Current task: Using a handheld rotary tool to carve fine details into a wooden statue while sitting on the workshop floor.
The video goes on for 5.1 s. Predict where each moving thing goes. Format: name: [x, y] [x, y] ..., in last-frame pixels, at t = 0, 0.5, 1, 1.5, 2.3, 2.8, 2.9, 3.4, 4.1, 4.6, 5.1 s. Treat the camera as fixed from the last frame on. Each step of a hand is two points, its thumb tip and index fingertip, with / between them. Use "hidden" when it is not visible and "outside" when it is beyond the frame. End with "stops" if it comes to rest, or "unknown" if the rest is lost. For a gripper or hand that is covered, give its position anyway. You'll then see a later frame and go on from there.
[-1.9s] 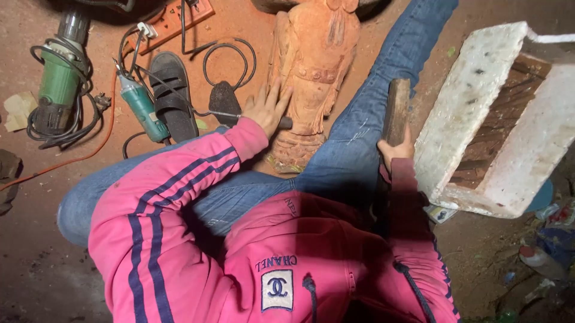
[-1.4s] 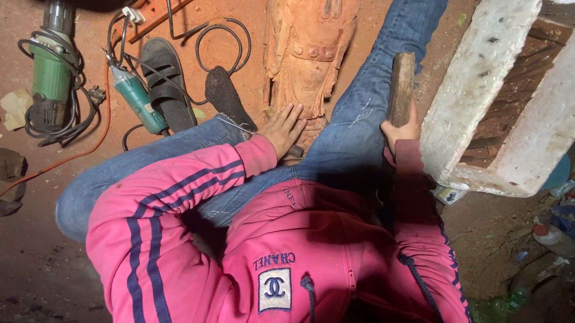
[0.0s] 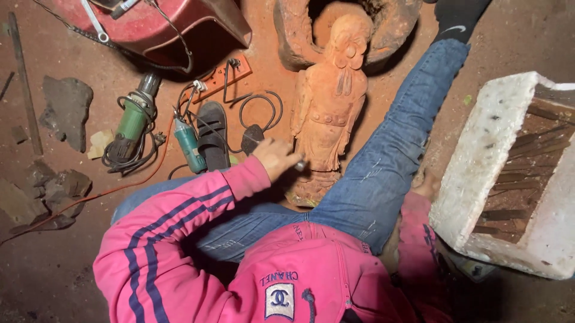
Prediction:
metal carving chisel: [286, 158] [386, 191] [551, 220] hidden hidden hidden hidden hidden hidden hidden hidden
slim dark engraving handpiece: hidden hidden hidden outside outside [284, 108] [315, 147] [345, 210] outside hidden hidden
left hand: [294, 160]/[299, 158] [370, 214]/[386, 221] [305, 166]/[337, 163] [269, 124]/[290, 104] outside [281, 127]/[277, 101] [305, 158]/[303, 139] [317, 208]/[319, 199] [167, 15]/[142, 2] outside unknown
right hand: [408, 175]/[428, 167] [397, 182]/[381, 181] [546, 212]/[542, 211] [484, 206]/[484, 208] [505, 225]/[517, 219] [370, 169]/[372, 149] [352, 173]/[352, 146] [329, 230]/[313, 225] [343, 182]/[337, 176] [351, 186]/[345, 181] [362, 202]/[357, 195]

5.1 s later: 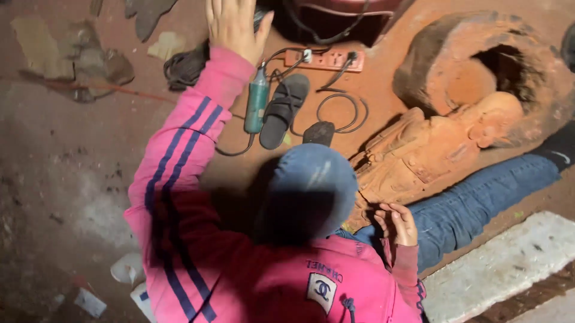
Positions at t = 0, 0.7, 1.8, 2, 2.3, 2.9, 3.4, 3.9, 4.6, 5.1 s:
teal rotary tool: [257, 102] [257, 102] [433, 228] [427, 221] [413, 222] [446, 211] [432, 213] [435, 218] [433, 210] [436, 209]
right hand: [397, 213]/[394, 205] [373, 204]/[370, 195] [465, 205]/[444, 200] [458, 197]/[437, 194] [442, 197]/[424, 196] [481, 180]/[457, 182] [454, 175]/[436, 180] [453, 179]/[439, 185] [450, 176]/[437, 186] [456, 175]/[441, 185]

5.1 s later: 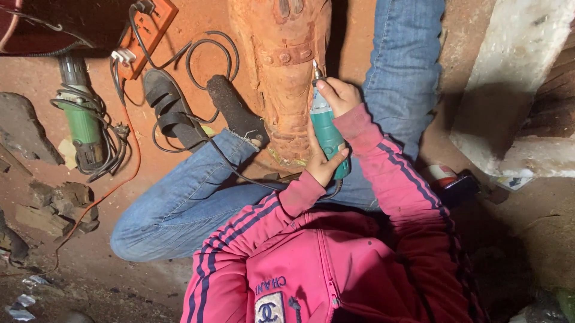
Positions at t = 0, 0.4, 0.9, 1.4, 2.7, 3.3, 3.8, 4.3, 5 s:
teal rotary tool: [328, 133] [328, 133] [326, 136] [327, 140] [333, 148] [325, 150] [311, 136] [302, 157] [287, 143]
left hand: [353, 148]/[311, 114] [353, 148]/[310, 115] [352, 150]/[309, 117] [350, 151]/[309, 120] [352, 156]/[315, 127] [345, 158]/[308, 127] [331, 152]/[296, 111] [318, 171]/[291, 136] [300, 166]/[281, 118]
right hand: [318, 82]/[320, 99] [318, 81]/[319, 100] [316, 84]/[321, 104] [315, 86]/[325, 110] [317, 93]/[325, 113] [312, 96]/[319, 116] [307, 80]/[311, 100] [300, 105]/[305, 125] [298, 94]/[292, 102]

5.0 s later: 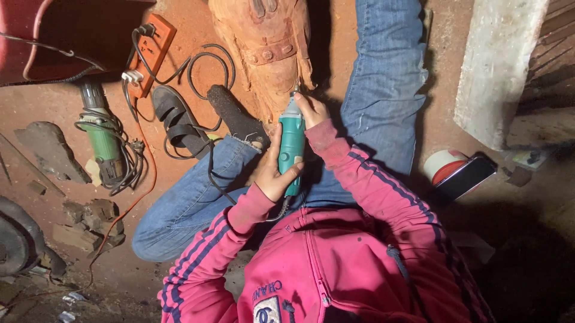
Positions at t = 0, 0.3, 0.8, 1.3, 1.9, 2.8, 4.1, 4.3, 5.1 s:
teal rotary tool: [291, 146] [291, 146] [291, 159] [311, 137] [310, 139] [309, 146] [291, 160] [287, 161] [293, 138]
left hand: [305, 168]/[281, 123] [311, 169]/[287, 126] [310, 173]/[285, 129] [333, 154]/[296, 120] [334, 154]/[295, 121] [327, 162]/[292, 128] [306, 177]/[277, 136] [302, 180]/[272, 140] [308, 161]/[284, 115]
right hand: [298, 96]/[293, 104] [298, 97]/[295, 109] [296, 108]/[294, 120] [300, 89]/[294, 95] [297, 90]/[292, 97] [303, 96]/[301, 110] [294, 107]/[289, 120] [285, 109]/[280, 122] [299, 88]/[296, 104]

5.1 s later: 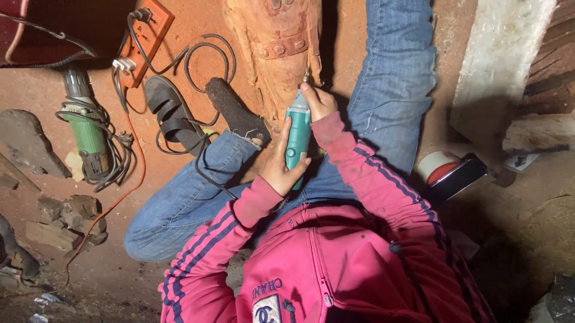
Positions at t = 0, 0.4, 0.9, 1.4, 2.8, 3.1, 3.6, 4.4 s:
teal rotary tool: [297, 136] [299, 143] [277, 146] [259, 139] [271, 135] [273, 136] [276, 137] [283, 138]
left hand: [313, 160]/[289, 113] [312, 169]/[290, 121] [282, 177]/[272, 124] [258, 175]/[254, 122] [270, 168]/[263, 125] [272, 170]/[265, 126] [279, 168]/[269, 128] [286, 170]/[274, 129]
right hand: [304, 86]/[300, 102] [304, 90]/[301, 108] [291, 100]/[287, 112] [279, 99]/[279, 112] [290, 98]/[285, 110] [288, 97]/[280, 101] [291, 97]/[281, 99] [297, 96]/[285, 102]

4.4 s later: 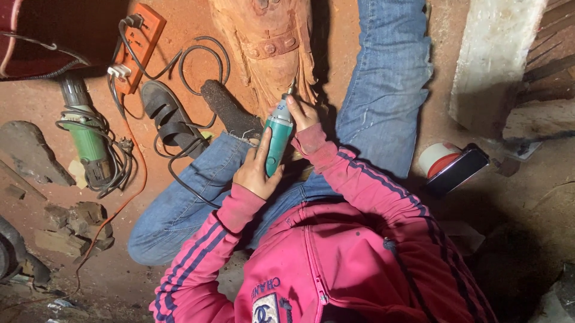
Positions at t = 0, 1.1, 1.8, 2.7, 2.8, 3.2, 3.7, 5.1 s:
teal rotary tool: [277, 139] [288, 139] [289, 137] [298, 139] [297, 137] [298, 134] [295, 139] [261, 145]
left hand: [282, 171]/[268, 130] [297, 168]/[277, 129] [303, 166]/[281, 129] [314, 167]/[288, 130] [314, 166]/[287, 130] [315, 165]/[288, 128] [311, 167]/[285, 128] [264, 183]/[254, 131]
right hand: [289, 97]/[277, 103] [291, 96]/[283, 104] [293, 93]/[284, 99] [296, 92]/[289, 101] [296, 91]/[289, 100] [299, 87]/[289, 99] [296, 91]/[289, 102] [276, 102]/[278, 115]

